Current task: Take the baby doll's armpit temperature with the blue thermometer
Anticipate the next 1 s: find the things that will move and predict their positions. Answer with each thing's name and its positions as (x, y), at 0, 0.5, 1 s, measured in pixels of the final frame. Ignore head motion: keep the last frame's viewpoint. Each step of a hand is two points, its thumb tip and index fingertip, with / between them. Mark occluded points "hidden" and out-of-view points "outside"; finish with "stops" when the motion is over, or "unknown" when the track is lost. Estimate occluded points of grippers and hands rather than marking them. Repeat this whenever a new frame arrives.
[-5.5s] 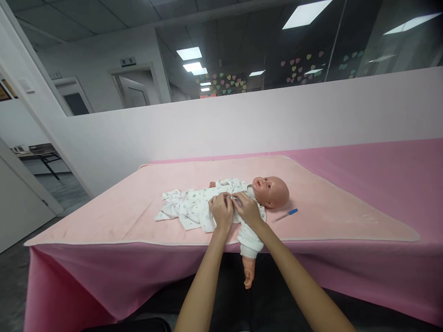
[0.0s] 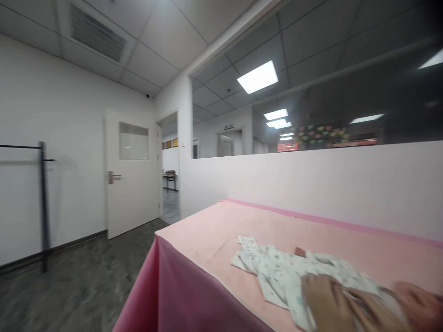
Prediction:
white patterned baby onesie: (308, 281) (302, 274) (304, 276)
left hand: (337, 287)/(347, 290) (337, 278)/(342, 279) (341, 280)/(346, 281)
right hand: (348, 306)/(337, 296) (350, 286)/(342, 283) (353, 286)/(349, 285)

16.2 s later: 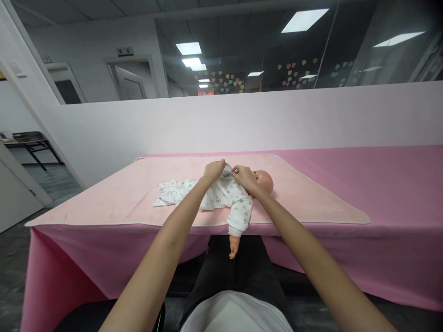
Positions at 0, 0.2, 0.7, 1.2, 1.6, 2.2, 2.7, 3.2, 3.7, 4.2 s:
blue-tipped thermometer: hidden hidden (247, 181) (264, 208) (265, 208) (266, 207) (265, 207) (236, 176) hidden hidden
left hand: (225, 166)/(223, 167) (224, 166)/(223, 166) (212, 189)/(210, 188) (214, 188)/(216, 188) (209, 189)/(211, 192) (206, 190)/(207, 190) (223, 185)/(223, 182) (221, 160)/(220, 164) (228, 178)/(226, 178) (223, 169)/(220, 166)
right hand: (234, 174)/(232, 175) (232, 176)/(230, 178) (255, 174)/(258, 178) (273, 208)/(275, 209) (273, 208)/(275, 210) (274, 208)/(275, 210) (274, 209)/(276, 209) (243, 175)/(241, 170) (223, 171)/(225, 167) (245, 184)/(243, 183)

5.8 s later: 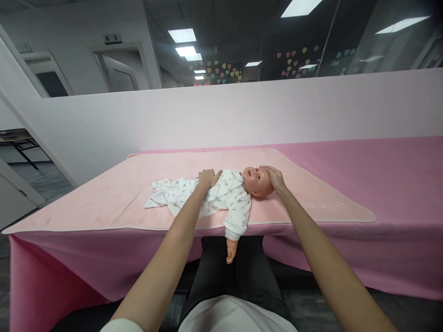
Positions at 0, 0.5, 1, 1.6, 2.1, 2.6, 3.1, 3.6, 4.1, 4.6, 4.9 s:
blue-tipped thermometer: hidden hidden hidden hidden hidden hidden hidden hidden hidden (238, 166) (235, 175)
left hand: (222, 171)/(214, 176) (220, 172)/(214, 179) (217, 174)/(213, 177) (218, 174)/(214, 177) (218, 174)/(215, 177) (218, 174)/(215, 176) (218, 174)/(215, 176) (239, 180)/(236, 179) (220, 168)/(220, 171) (219, 169)/(220, 169) (239, 186)/(241, 184)
right hand: (265, 168)/(261, 170) (263, 167)/(263, 172) (269, 171)/(256, 173) (272, 172)/(259, 173) (273, 171)/(262, 174) (273, 172)/(262, 173) (272, 171)/(259, 173) (273, 171)/(265, 173) (231, 175)/(230, 177) (251, 168)/(249, 173) (255, 179)/(249, 182)

